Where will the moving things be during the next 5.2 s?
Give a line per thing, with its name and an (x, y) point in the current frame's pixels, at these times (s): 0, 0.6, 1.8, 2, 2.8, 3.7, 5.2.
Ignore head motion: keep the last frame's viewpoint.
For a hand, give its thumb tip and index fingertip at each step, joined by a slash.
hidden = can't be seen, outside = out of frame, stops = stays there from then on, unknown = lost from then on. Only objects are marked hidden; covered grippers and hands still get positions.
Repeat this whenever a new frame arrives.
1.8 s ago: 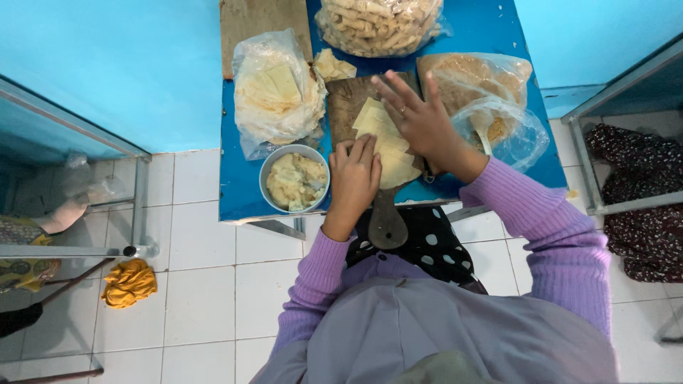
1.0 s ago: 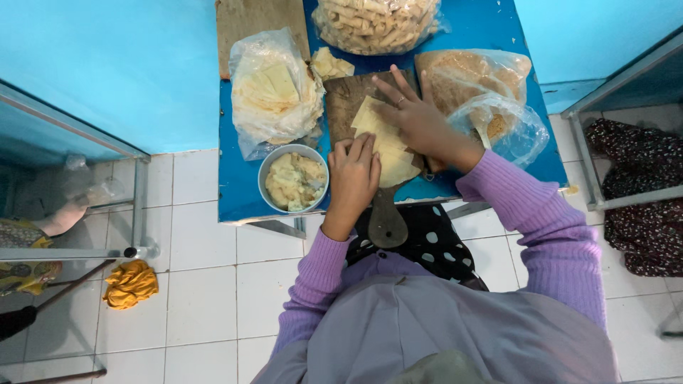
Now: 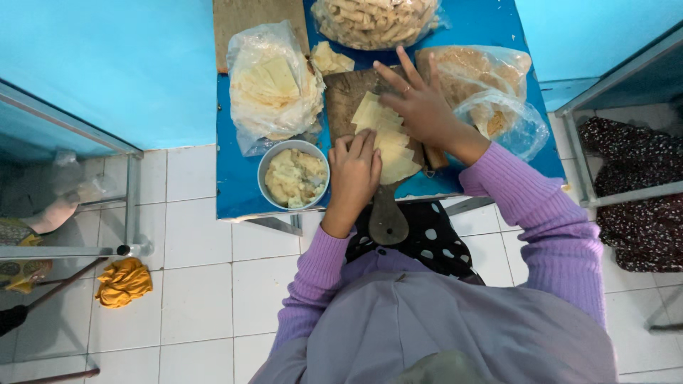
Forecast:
cream plastic spoon: (481, 119) (481, 119) (489, 133) (489, 138) (429, 165) (511, 136) (494, 130)
left hand: (378, 154)/(374, 130) (378, 153)/(373, 130) (389, 175)/(380, 172) (382, 170)/(375, 159) (376, 181)/(367, 167) (376, 178)/(373, 173) (384, 191)/(388, 178)
right hand: (400, 107)/(384, 99) (392, 100)/(367, 89) (487, 128)/(505, 106) (494, 133)/(513, 113) (460, 158)/(464, 144) (534, 143)/(560, 132) (398, 187)/(393, 165)

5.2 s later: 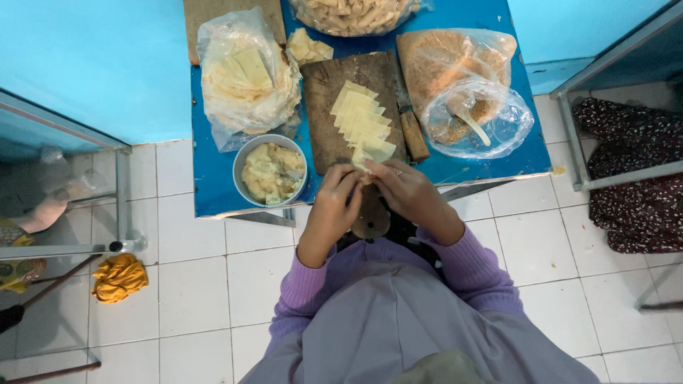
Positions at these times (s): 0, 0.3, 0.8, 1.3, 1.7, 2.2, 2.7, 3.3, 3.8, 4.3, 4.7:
left hand: (360, 186)/(363, 172) (362, 182)/(362, 171) (358, 177)/(361, 167) (361, 175)/(362, 167) (356, 166)/(359, 161) (355, 163)/(355, 155) (352, 152)/(347, 134) (358, 159)/(346, 142) (361, 160)/(347, 158) (363, 159)/(348, 155) (364, 154)/(354, 152)
right hand: (375, 181)/(368, 159) (375, 181)/(371, 150) (372, 169)/(371, 137) (371, 176)/(363, 149) (374, 159)/(361, 138) (367, 158)/(360, 139) (365, 145)/(363, 128) outside (497, 93)/(505, 93) (470, 132)/(490, 112) (480, 130)/(492, 110)

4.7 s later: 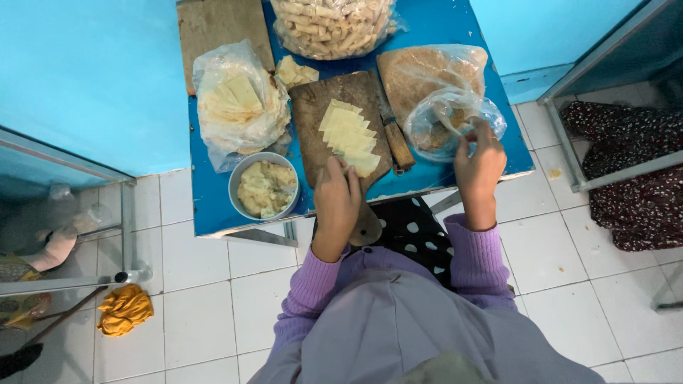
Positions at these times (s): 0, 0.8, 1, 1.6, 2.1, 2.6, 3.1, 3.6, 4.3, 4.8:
cream plastic spoon: (449, 124) (448, 138) (472, 121) (462, 130) (453, 134) (400, 161) (365, 176) (452, 129) stops
pale yellow square pastry wrapper: (362, 163) (359, 169) (359, 169) (357, 170) (356, 172) stops
left hand: (352, 167)/(343, 166) (349, 178)/(339, 164) (349, 178)/(339, 164) (345, 179)/(338, 169) (345, 182)/(337, 168) (343, 184)/(335, 168) (339, 178)/(329, 167) (342, 180)/(341, 174) (347, 184)/(349, 175) (346, 183)/(348, 171)
right hand: (462, 138)/(471, 119) (455, 144)/(476, 122) (481, 127)/(498, 110) (481, 134)/(505, 115) (482, 133)/(504, 114) (433, 158)/(451, 139) (392, 188)/(393, 181) (457, 147)/(481, 124) (364, 174)/(372, 140) (361, 179)/(359, 160)

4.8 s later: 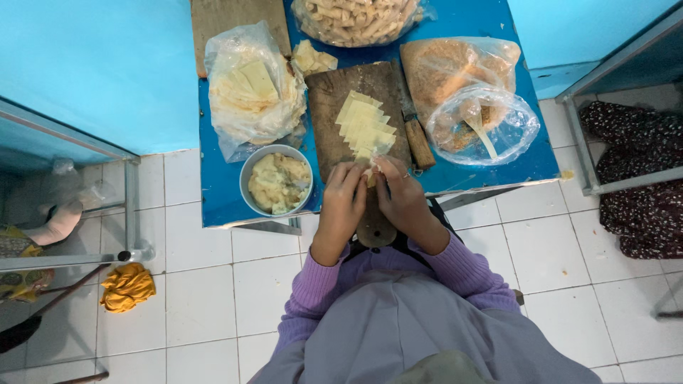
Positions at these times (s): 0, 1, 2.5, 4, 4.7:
pale yellow square pastry wrapper: (369, 170) (370, 164) (364, 150) hidden hidden
left hand: (363, 179)/(365, 167) (361, 175)/(362, 166) (355, 151)/(353, 148) (364, 152)/(346, 136) (362, 143)/(353, 144)
right hand: (377, 176)/(378, 156) (379, 170)/(372, 138) (368, 156)/(358, 134) outside (475, 133)/(496, 118)

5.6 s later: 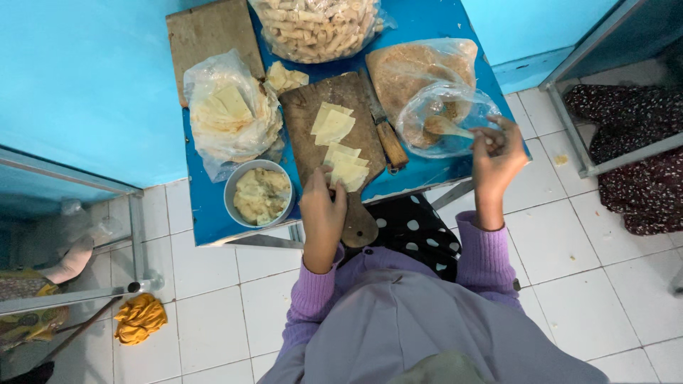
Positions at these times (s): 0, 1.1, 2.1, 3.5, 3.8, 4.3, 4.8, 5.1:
cream plastic spoon: (448, 128) (364, 166) (372, 165) (454, 131) stops
left hand: (338, 181)/(330, 169) (339, 176)/(327, 167) (343, 178)/(326, 164) (342, 181)/(339, 175) (348, 185)/(348, 178) (347, 184)/(343, 176) (346, 188)/(347, 180) (353, 195)/(346, 179)
right hand: (480, 131)/(491, 115) (394, 165)/(405, 150) (403, 161)/(414, 145) (373, 179)/(374, 155) (366, 175)/(365, 148) (356, 181)/(356, 162) (365, 189)/(356, 170) (358, 181)/(350, 163)

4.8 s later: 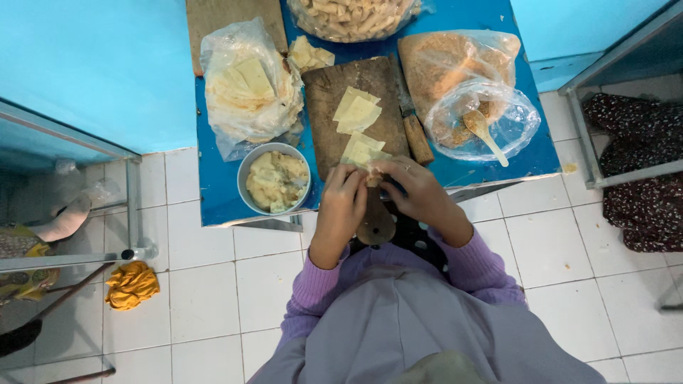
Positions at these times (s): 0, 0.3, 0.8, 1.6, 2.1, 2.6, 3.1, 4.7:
pale yellow square pastry wrapper: (371, 171) (368, 170) (365, 165) (364, 166) (364, 169) (359, 163) (362, 163) hidden
left hand: (363, 182)/(365, 173) (370, 190)/(365, 173) (360, 174)/(359, 168) (359, 175)/(360, 166) (357, 179)/(354, 173) (360, 167)/(355, 165) (358, 164)/(354, 160) (367, 169)/(354, 148)
right hand: (382, 185)/(377, 164) (376, 175)/(370, 156) (373, 171)/(368, 151) (375, 167)/(359, 140) (374, 163)/(360, 130) (369, 167)/(357, 138) (364, 158)/(356, 136) outside

